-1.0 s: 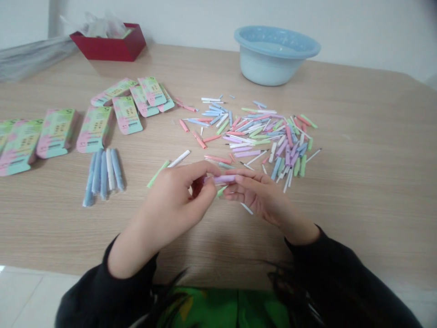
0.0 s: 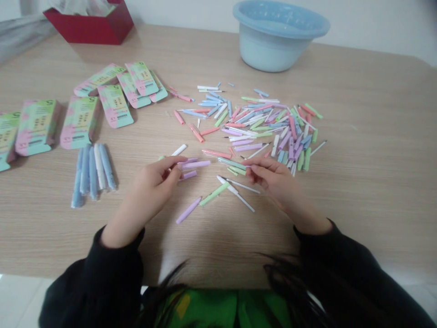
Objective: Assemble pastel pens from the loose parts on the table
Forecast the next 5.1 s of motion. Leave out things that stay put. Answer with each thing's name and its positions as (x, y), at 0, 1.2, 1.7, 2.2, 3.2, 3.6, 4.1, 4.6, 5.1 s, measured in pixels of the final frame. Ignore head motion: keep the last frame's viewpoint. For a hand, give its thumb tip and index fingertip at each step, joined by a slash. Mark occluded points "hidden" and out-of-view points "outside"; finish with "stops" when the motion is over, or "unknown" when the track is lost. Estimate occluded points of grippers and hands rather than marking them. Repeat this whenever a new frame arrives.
purple pen barrel: (248, 147) (248, 147) (248, 147) (248, 147) (248, 147) (248, 147) (248, 147) (256, 145) (261, 131)
small purple pen plunger: hidden (253, 170) (251, 164) (247, 169) (239, 179) (264, 176) (276, 173) (286, 170) (296, 167)
left hand: (183, 166)/(187, 161) (213, 158)/(216, 161) (231, 170)/(240, 163) (234, 164)/(226, 169) (246, 178)/(235, 189) (255, 174)/(252, 196) (239, 130)/(235, 134) (247, 150)/(243, 150) (254, 140)/(250, 148)
right hand: (248, 168)/(244, 165) (249, 172)/(241, 169) (253, 167)/(246, 163) (254, 172)/(241, 176) (242, 180)/(236, 178) (276, 168)/(267, 175) (294, 176)/(281, 181) (295, 168)/(280, 177) (303, 165)/(294, 169)

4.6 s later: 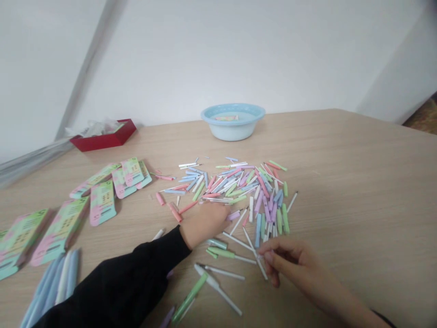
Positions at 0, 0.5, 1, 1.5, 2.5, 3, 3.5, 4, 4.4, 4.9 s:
purple pen barrel: (233, 216) (224, 214) outside (186, 313) (150, 289) (169, 269) (202, 292) (198, 301) (179, 284) (160, 276)
small purple pen plunger: (254, 257) (264, 249) (213, 313) (232, 274) (238, 270) (238, 267) (223, 271) (223, 288) (224, 283) (225, 278)
left hand: (227, 221)/(224, 221) (223, 221)/(223, 227) outside (187, 312)/(204, 312) (171, 273)/(163, 289) (180, 266)/(186, 255) (198, 297)/(212, 308) (202, 302)/(212, 318) (191, 293)/(202, 287) (179, 279)/(189, 270)
right hand: (261, 254)/(258, 259) (267, 248)/(264, 251) (223, 314)/outside (239, 276)/(230, 280) (245, 272)/(235, 272) (244, 272)/(236, 273) (225, 274)/(220, 276) (223, 290)/(217, 295) (209, 298)/(207, 266) (219, 276)/(215, 274)

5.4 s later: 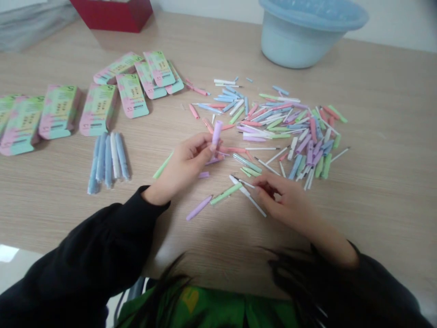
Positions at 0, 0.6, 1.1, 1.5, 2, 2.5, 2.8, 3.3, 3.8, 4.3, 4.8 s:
purple pen barrel: (216, 137) (191, 146) (168, 137) (128, 120) (213, 143) (237, 180) (227, 169) (209, 153) (214, 152) stops
small purple pen plunger: (258, 187) (255, 176) (252, 163) (249, 149) hidden hidden hidden hidden (259, 174) (254, 179) (267, 175)
left hand: (222, 145)/(224, 148) (195, 158)/(200, 168) (183, 146)/(192, 151) (176, 150)/(191, 157) (224, 152)/(230, 165) (249, 177)/(248, 187) (238, 166)/(234, 175) (213, 155)/(211, 153) (249, 183)/(252, 178) (255, 187)/(251, 196) (253, 175)/(246, 183)
right hand: (259, 192)/(253, 191) (220, 153)/(223, 158) (230, 135)/(218, 127) (250, 155)/(243, 154) (276, 160)/(276, 159) (254, 179)/(244, 181) (247, 182)/(245, 182) (259, 167)/(257, 171) (252, 180)/(243, 171) (243, 183)/(243, 181) (267, 168)/(265, 170)

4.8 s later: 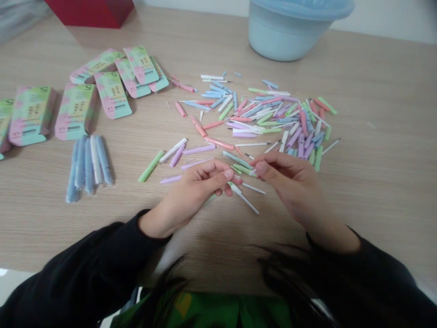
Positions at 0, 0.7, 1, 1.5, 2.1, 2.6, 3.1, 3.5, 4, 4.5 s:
purple pen barrel in clear wrapper: (196, 163) (196, 163) (196, 163) (196, 163) (196, 163) (196, 163) (196, 163) (199, 161) (235, 179) (236, 182)
small purple pen plunger: (254, 171) (244, 176) (243, 176) (240, 175) (243, 182) (239, 182) (239, 183) (252, 174) (271, 170) (262, 178)
left hand: (239, 172)/(233, 181) (242, 174)/(234, 180) (242, 172)/(233, 179) (237, 169)/(231, 185) (243, 175)/(235, 189) (207, 149)/(203, 146) (197, 160)/(190, 153) (190, 165)/(190, 165) (226, 190)/(229, 189) (233, 193)/(235, 198)
right hand: (254, 164)/(251, 166) (246, 179)/(248, 178) (247, 178)/(247, 179) (246, 180)/(242, 184) (237, 188)/(234, 182) (240, 183)/(237, 182) (243, 181)/(238, 180) (246, 176)/(243, 174) (259, 176)/(253, 173) (253, 182)/(241, 171)

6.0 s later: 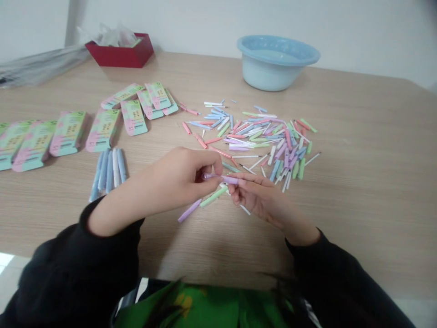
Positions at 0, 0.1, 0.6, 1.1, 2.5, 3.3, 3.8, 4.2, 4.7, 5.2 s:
purple pen barrel in clear wrapper: (222, 179) (221, 180) (191, 152) (207, 181) (200, 178) (204, 181) (196, 178) stops
small purple pen plunger: hidden hidden hidden hidden hidden (271, 186) (244, 183) (244, 185) (248, 180) (239, 185)
left hand: (218, 180)/(214, 189) (216, 180)/(214, 189) (195, 158)/(187, 170) (231, 183)/(230, 200) (224, 178)/(226, 193) (231, 186)/(232, 201) (228, 182)/(227, 199) (229, 183)/(218, 203) (227, 183)/(227, 199) (226, 184)/(227, 199)
right hand: (236, 182)/(229, 183) (237, 183)/(229, 182) (243, 175)/(238, 169) (229, 184)/(218, 183) (242, 173)/(236, 178) (269, 192)/(263, 188) (235, 184)/(235, 183) (236, 186)/(235, 186) (240, 179)/(238, 181) (243, 188)/(239, 189)

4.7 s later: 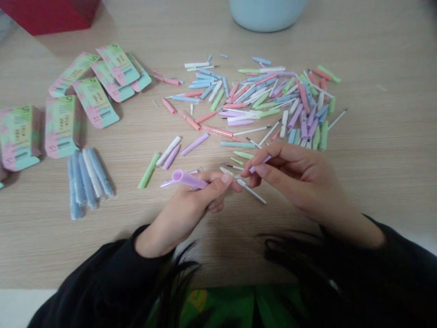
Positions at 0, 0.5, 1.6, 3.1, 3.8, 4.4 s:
purple pen barrel in clear wrapper: (190, 179) (191, 178) (203, 172) (205, 175) stops
small purple pen plunger: (260, 164) (249, 172) (248, 158) (254, 168) stops
tiny blue pen part: (210, 57) (210, 57) hidden hidden hidden (173, 49)
left hand: (234, 175)/(237, 195) (233, 176)/(237, 195) (195, 164)/(195, 173) unknown
right hand: (251, 168)/(250, 172) (257, 180)/(252, 182) (248, 157)/(241, 160) (214, 77)/(214, 73) (220, 78)/(220, 78) (207, 86)/(206, 93)

